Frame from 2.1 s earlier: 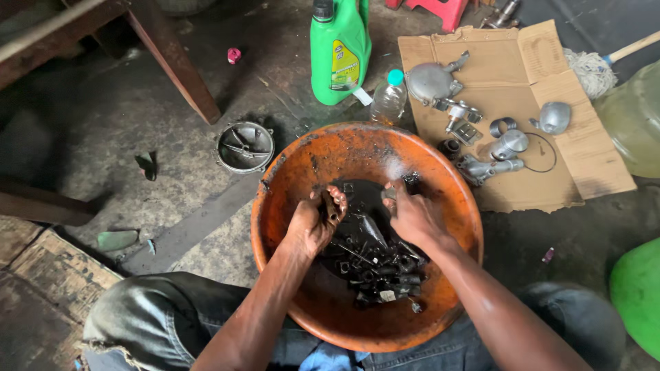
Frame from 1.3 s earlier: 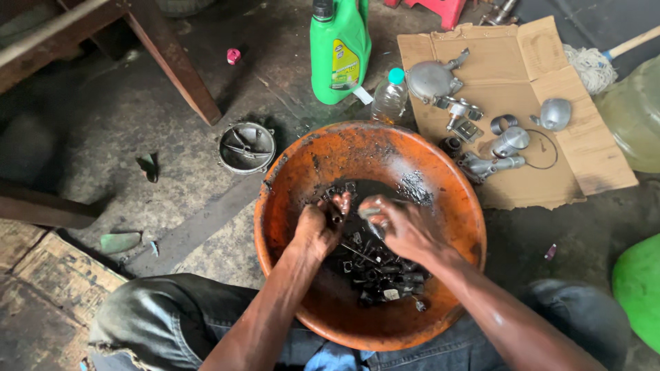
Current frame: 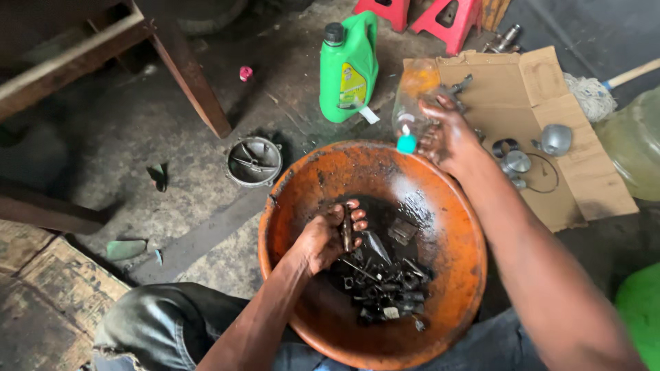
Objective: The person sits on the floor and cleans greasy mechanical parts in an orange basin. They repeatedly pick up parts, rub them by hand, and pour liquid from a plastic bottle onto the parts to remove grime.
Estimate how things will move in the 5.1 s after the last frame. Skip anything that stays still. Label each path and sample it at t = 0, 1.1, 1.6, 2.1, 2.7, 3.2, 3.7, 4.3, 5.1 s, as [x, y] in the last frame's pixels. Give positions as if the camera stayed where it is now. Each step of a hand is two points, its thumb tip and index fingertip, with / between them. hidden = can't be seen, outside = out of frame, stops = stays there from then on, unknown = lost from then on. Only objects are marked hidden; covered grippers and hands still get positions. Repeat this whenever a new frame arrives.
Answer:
clear plastic bottle with teal cap: [415, 101] [447, 171] [446, 184] [449, 182] [449, 181] [443, 184] [429, 170] [441, 134] [413, 119]
dark metal tube: [346, 229] [352, 239] [347, 235] [349, 231] [348, 231] [351, 233] [350, 231] [344, 221] [354, 204]
left hand: [337, 206]/[354, 208] [344, 214]/[361, 217] [339, 216]/[349, 217] [336, 213]/[349, 214] [337, 211]/[350, 212] [341, 215]/[352, 216] [342, 213]/[352, 217] [346, 217]/[344, 206] [347, 211]/[367, 185]
right hand: [430, 115]/[427, 108] [427, 186]/[424, 176] [430, 206]/[429, 181] [429, 210]/[431, 180] [427, 205]/[427, 180] [427, 201]/[426, 182] [438, 179]/[435, 172] [464, 125]/[435, 137] [429, 113]/[413, 121]

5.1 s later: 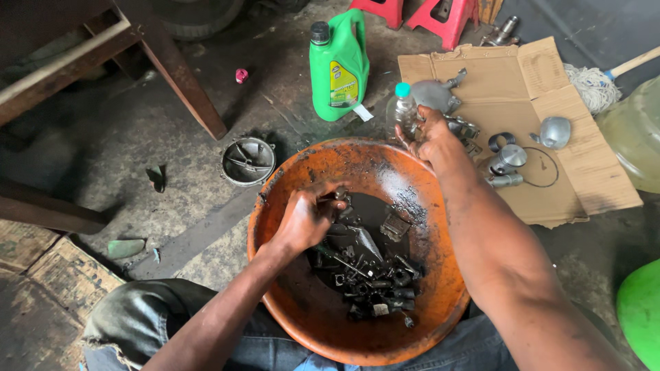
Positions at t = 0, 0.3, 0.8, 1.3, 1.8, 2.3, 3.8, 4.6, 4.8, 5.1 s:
dark metal tube: [328, 200] [329, 191] [324, 217] [323, 214] [404, 192] hidden [574, 197] stops
small grey scrubbing brush: [395, 226] [395, 226] [395, 226] [395, 226] [395, 226] hidden hidden [388, 218] [387, 219] [382, 219]
left hand: [330, 207]/[349, 181] [325, 196]/[337, 178] [336, 228]/[333, 187] [327, 224]/[334, 186] [346, 221]/[355, 207] [512, 187]/[502, 160] [347, 218]/[351, 211] [314, 216]/[320, 207] [321, 220]/[317, 203] [321, 217]/[316, 203]
right hand: [420, 106]/[405, 115] [426, 106]/[409, 122] [402, 176]/[401, 182] [386, 218]/[382, 205] [395, 199]/[395, 186] [594, 186]/[591, 198] [381, 225]/[379, 212] [386, 235]/[391, 206] [386, 236]/[387, 208] [379, 228]/[378, 215]

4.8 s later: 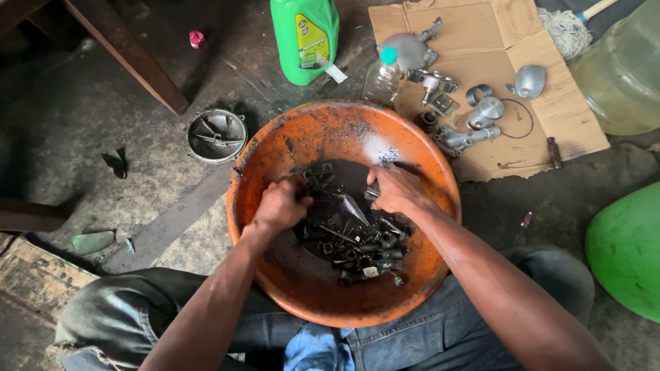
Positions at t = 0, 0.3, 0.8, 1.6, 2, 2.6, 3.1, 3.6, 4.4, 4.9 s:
small grey scrubbing brush: [373, 191] [369, 192] [367, 188] [330, 193] [325, 202] [360, 181] [316, 206] [325, 195] [318, 212] [316, 219]
metal coil spring: hidden hidden [315, 189] [316, 210] [318, 214] [318, 208] [311, 222] [315, 215] hidden hidden
left hand: [307, 199]/[301, 181] [307, 195]/[300, 182] [310, 186]/[320, 172] [322, 199]/[330, 198] [320, 205]/[333, 193] [312, 201]/[322, 199] [311, 198]/[324, 199] [312, 198]/[324, 195] [315, 196]/[325, 194] [316, 198]/[329, 198]
right hand: [375, 208]/[374, 180] [367, 201]/[365, 188] [368, 196]/[368, 184] [347, 196]/[328, 191] [348, 208]/[324, 200] [365, 186]/[346, 176] [337, 209]/[314, 198] [341, 213]/[316, 202] [338, 211]/[313, 206] [340, 220]/[315, 214]

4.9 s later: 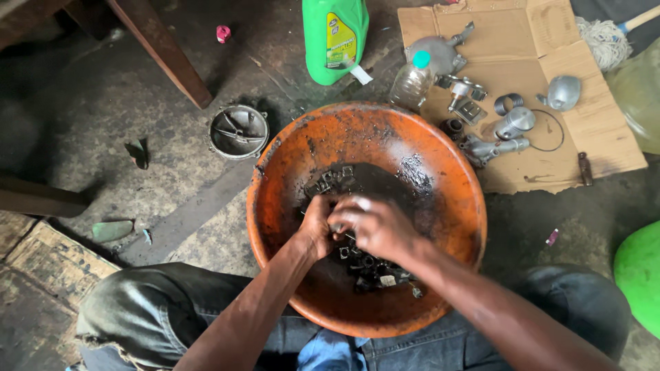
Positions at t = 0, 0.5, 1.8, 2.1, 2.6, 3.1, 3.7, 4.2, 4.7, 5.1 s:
small grey scrubbing brush: [340, 220] [380, 189] [399, 204] stops
metal coil spring: hidden [330, 205] [341, 197] [419, 177] [433, 204] [431, 211] [426, 201] [376, 186] [363, 188] hidden
left hand: [338, 198]/[352, 198] [330, 183]/[341, 186] [323, 183]/[327, 178] [314, 170]/[326, 172] [321, 180]/[328, 183] [323, 178]/[330, 179] [324, 181]/[332, 181] [346, 186]/[360, 183] [353, 198]/[354, 169] [334, 184]/[334, 175]
right hand: [363, 222]/[338, 214] [394, 199]/[373, 181] [362, 212]/[356, 206] [434, 186]/[429, 181] [441, 191]/[444, 191] [449, 213]/[458, 209] [450, 200]/[456, 204] [401, 187]/[399, 186] [381, 203]/[386, 203] [450, 166]/[444, 164]

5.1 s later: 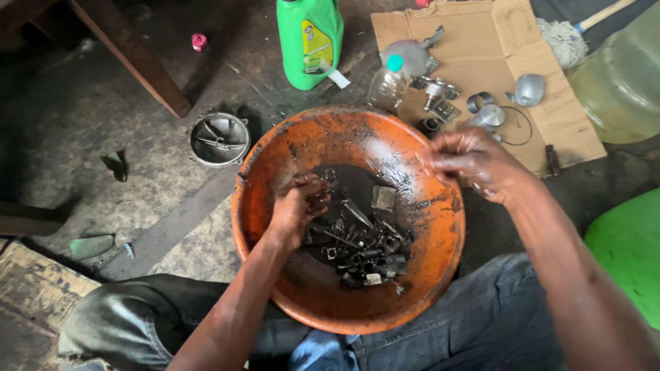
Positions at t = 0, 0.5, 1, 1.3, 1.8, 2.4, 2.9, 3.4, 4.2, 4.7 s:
small grey scrubbing brush: [384, 198] [384, 198] [384, 198] [384, 198] [384, 198] [384, 198] [384, 198] [384, 198] [370, 189] [364, 178]
metal coil spring: hidden hidden hidden [424, 195] [410, 176] [358, 179] [336, 192] [329, 209] [330, 227] [328, 227]
left hand: [316, 184]/[316, 176] [314, 186]/[319, 183] [313, 184]/[319, 181] [312, 186]/[324, 186] [316, 183]/[323, 182] [326, 182]/[334, 184] [330, 198]/[332, 172] [328, 220]/[337, 201] [332, 207]/[337, 189] [331, 206]/[339, 190]
right hand: [426, 162]/[420, 161] [446, 182]/[452, 174] [435, 160]/[437, 158] [439, 171]/[439, 168] [429, 170]/[428, 170] [384, 178]/[386, 173] [392, 267]/[390, 253] [397, 262]/[392, 259] [375, 204]/[373, 189] [377, 192]/[375, 180]

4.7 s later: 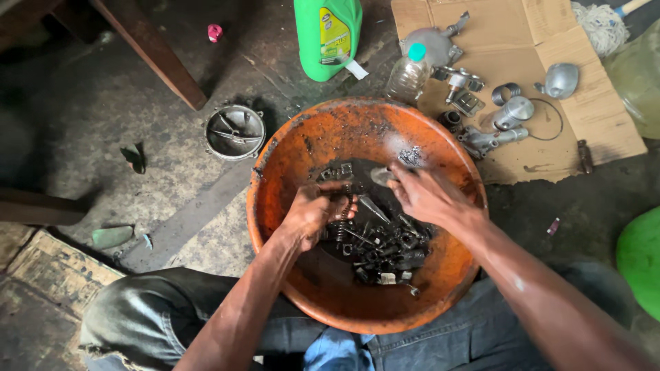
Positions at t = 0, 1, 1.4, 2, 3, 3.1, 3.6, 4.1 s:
small grey scrubbing brush: [383, 176] [382, 188] [357, 190] [362, 176] [392, 179] [389, 180] [383, 203] [383, 203]
metal coil spring: [341, 225] [339, 206] [340, 204] [335, 201] [343, 197] [342, 197] [331, 193] [336, 189]
left hand: [344, 203]/[354, 187] [337, 199]/[355, 179] [338, 191]/[356, 179] [332, 190]/[347, 182] [339, 184]/[355, 171] [341, 185]/[356, 173] [331, 168]/[342, 179] [342, 186]/[349, 177]
right hand: [393, 190]/[391, 178] [404, 202]/[384, 174] [390, 200]/[373, 177] [388, 193]/[376, 172] [409, 189]/[403, 169] [406, 188]/[403, 173] [447, 99]/[432, 106] [427, 93]/[434, 90]

